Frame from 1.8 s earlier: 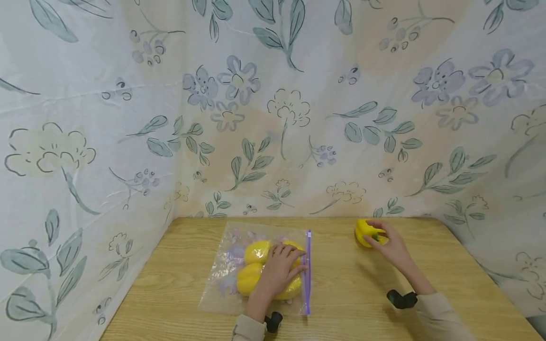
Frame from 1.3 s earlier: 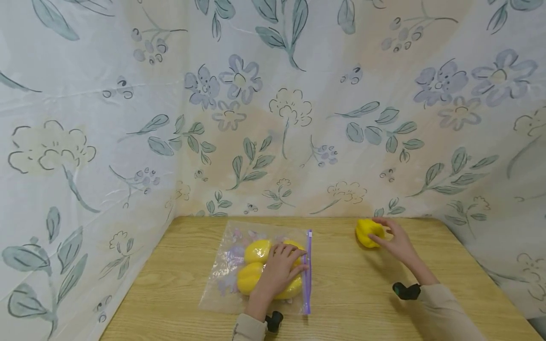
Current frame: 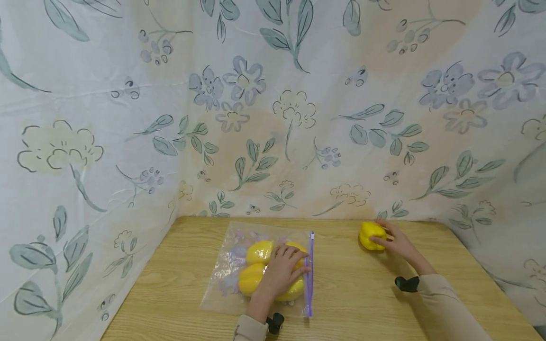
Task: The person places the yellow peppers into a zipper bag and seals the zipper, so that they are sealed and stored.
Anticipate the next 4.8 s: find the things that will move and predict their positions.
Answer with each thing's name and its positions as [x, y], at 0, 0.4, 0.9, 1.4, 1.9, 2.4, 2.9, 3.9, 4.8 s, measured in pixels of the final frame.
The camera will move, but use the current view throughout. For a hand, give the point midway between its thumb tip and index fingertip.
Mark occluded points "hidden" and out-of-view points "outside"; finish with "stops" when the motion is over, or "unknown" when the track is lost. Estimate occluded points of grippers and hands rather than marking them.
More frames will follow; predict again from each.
yellow bell pepper: [372, 236] [373, 238] [373, 240] [370, 241] [367, 244] [362, 248] [355, 252] [333, 263] [323, 270]
right hand: [377, 229] [376, 234] [376, 236] [374, 238] [371, 242] [365, 247] [358, 251] [336, 264] [324, 273]

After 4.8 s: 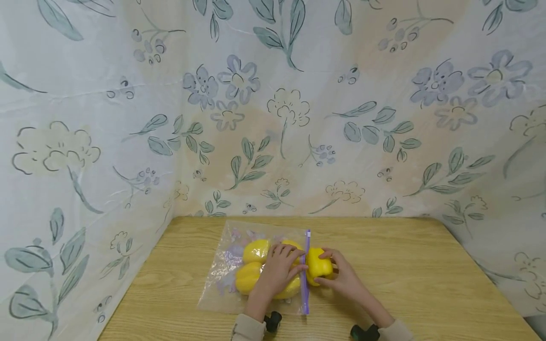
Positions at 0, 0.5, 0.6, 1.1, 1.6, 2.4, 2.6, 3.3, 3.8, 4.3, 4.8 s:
yellow bell pepper: [319, 266] [316, 268] [315, 268] [314, 272] [312, 272] [303, 275] [302, 275] [298, 279] [297, 281] [295, 282] [294, 284]
right hand: [320, 269] [315, 272] [315, 273] [321, 267] [322, 266] [315, 268] [315, 268] [311, 273] stops

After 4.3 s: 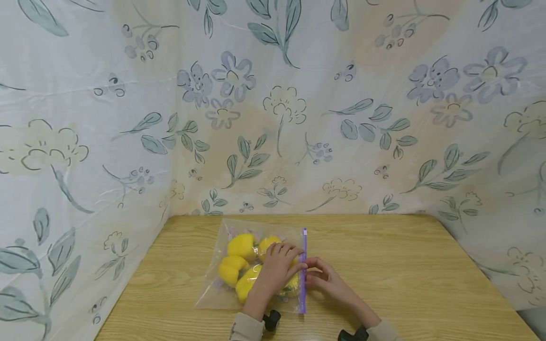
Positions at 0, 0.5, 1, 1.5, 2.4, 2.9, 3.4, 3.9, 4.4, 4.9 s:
left hand: [307, 259] [307, 260] [307, 260] [309, 261] [302, 257] [301, 243] [300, 233] stops
right hand: [307, 272] [306, 272] [306, 274] [312, 274] [306, 296] [304, 299] [303, 304] stops

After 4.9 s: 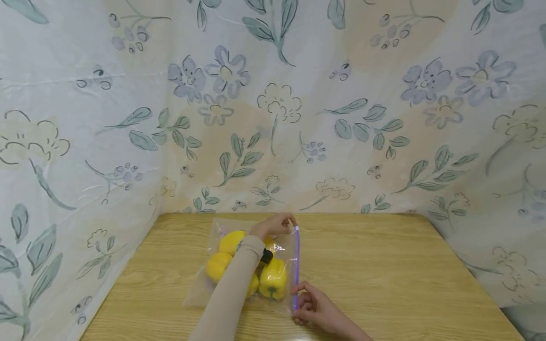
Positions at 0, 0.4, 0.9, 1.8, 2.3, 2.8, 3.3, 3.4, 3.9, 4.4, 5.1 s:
left hand: [295, 229] [291, 225] [287, 222] [291, 224] stops
right hand: [295, 306] [298, 308] [304, 308] [306, 291] [304, 275] [300, 261] [299, 248] [299, 245] [296, 236] [296, 229] [293, 224]

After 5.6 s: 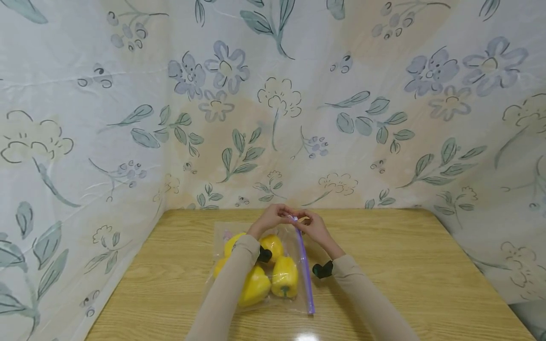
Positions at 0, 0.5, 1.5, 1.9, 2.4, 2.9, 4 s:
right hand: [295, 220] [297, 223] [298, 231] [299, 232] [300, 233] [300, 236] [301, 246]

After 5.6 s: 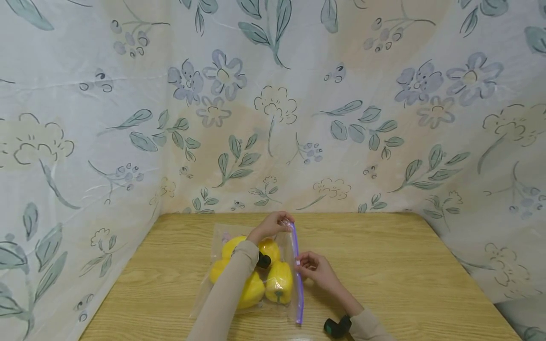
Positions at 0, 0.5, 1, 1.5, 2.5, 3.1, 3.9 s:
right hand: [298, 265] [298, 269] [298, 278] [299, 289] [302, 306] [304, 319] [304, 320]

